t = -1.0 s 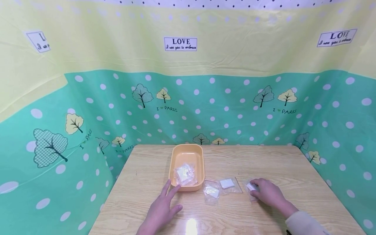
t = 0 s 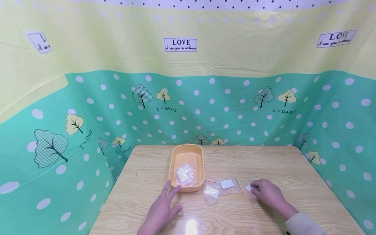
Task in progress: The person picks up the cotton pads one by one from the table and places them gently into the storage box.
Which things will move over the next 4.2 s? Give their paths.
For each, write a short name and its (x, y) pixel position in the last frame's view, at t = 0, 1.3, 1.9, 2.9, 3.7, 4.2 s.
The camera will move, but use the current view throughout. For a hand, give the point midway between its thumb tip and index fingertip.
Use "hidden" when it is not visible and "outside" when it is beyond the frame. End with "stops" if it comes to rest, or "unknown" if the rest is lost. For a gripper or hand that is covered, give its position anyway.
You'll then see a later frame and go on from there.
cotton pad in clear plastic bag: (251, 189) (250, 187) (250, 186) (248, 182) (245, 180) (244, 178)
right hand: (250, 190) (252, 186) (251, 185) (249, 181) (246, 178) (245, 176)

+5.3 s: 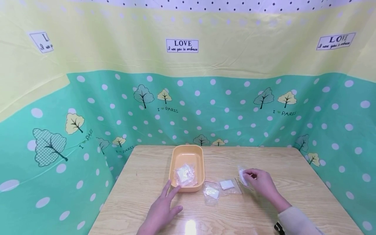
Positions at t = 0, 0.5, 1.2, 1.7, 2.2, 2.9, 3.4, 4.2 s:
cotton pad in clear plastic bag: (243, 177) (242, 175) (239, 173) (236, 170) (231, 168) (222, 164) (215, 164) (201, 164)
right hand: (243, 175) (243, 174) (240, 172) (236, 169) (231, 167) (221, 164) (213, 163) (199, 163)

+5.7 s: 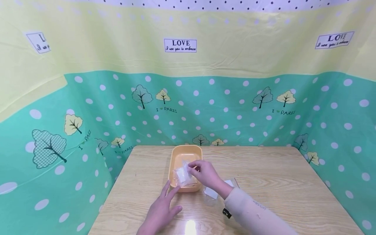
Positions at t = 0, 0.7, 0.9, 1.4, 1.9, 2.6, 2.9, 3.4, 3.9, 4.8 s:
right hand: (186, 169) (187, 168) (188, 169) (200, 168) (216, 177) (219, 186) (219, 189) (219, 189) (221, 188) (222, 180)

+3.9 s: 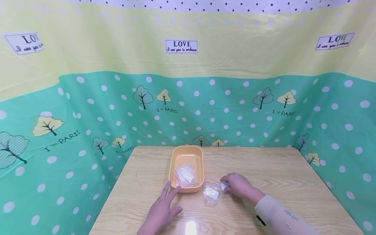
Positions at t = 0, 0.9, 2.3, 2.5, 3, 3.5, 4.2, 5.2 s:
cotton pad in clear plastic bag: (224, 186) (225, 183) (224, 179) (224, 179) (223, 178) (222, 177) (217, 176) (197, 174)
right hand: (221, 188) (223, 180) (220, 174) (220, 174) (219, 173) (219, 173) (214, 171) (194, 170)

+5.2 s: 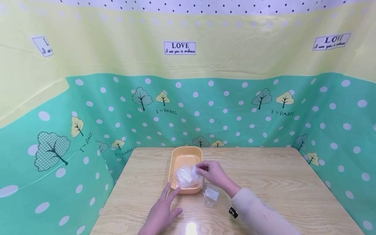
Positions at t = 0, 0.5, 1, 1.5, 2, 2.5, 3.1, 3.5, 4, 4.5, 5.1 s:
cotton pad in clear plastic bag: (197, 175) (191, 176) (189, 176) stops
right hand: (193, 171) (188, 171) (187, 170) (186, 167) (187, 171) (187, 172) (195, 173) (202, 178) (201, 192) (200, 196) (204, 195)

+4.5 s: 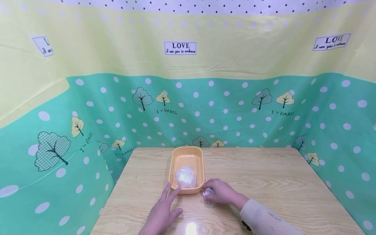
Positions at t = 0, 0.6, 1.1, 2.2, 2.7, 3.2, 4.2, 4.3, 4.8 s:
cotton pad in clear plastic bag: (209, 193) (210, 191) (225, 186) (229, 179) (227, 175) (226, 172) (209, 170) (207, 170) (199, 174)
right hand: (201, 196) (204, 195) (224, 182) (227, 178) (225, 173) (223, 169) (204, 168) (203, 168) (198, 173)

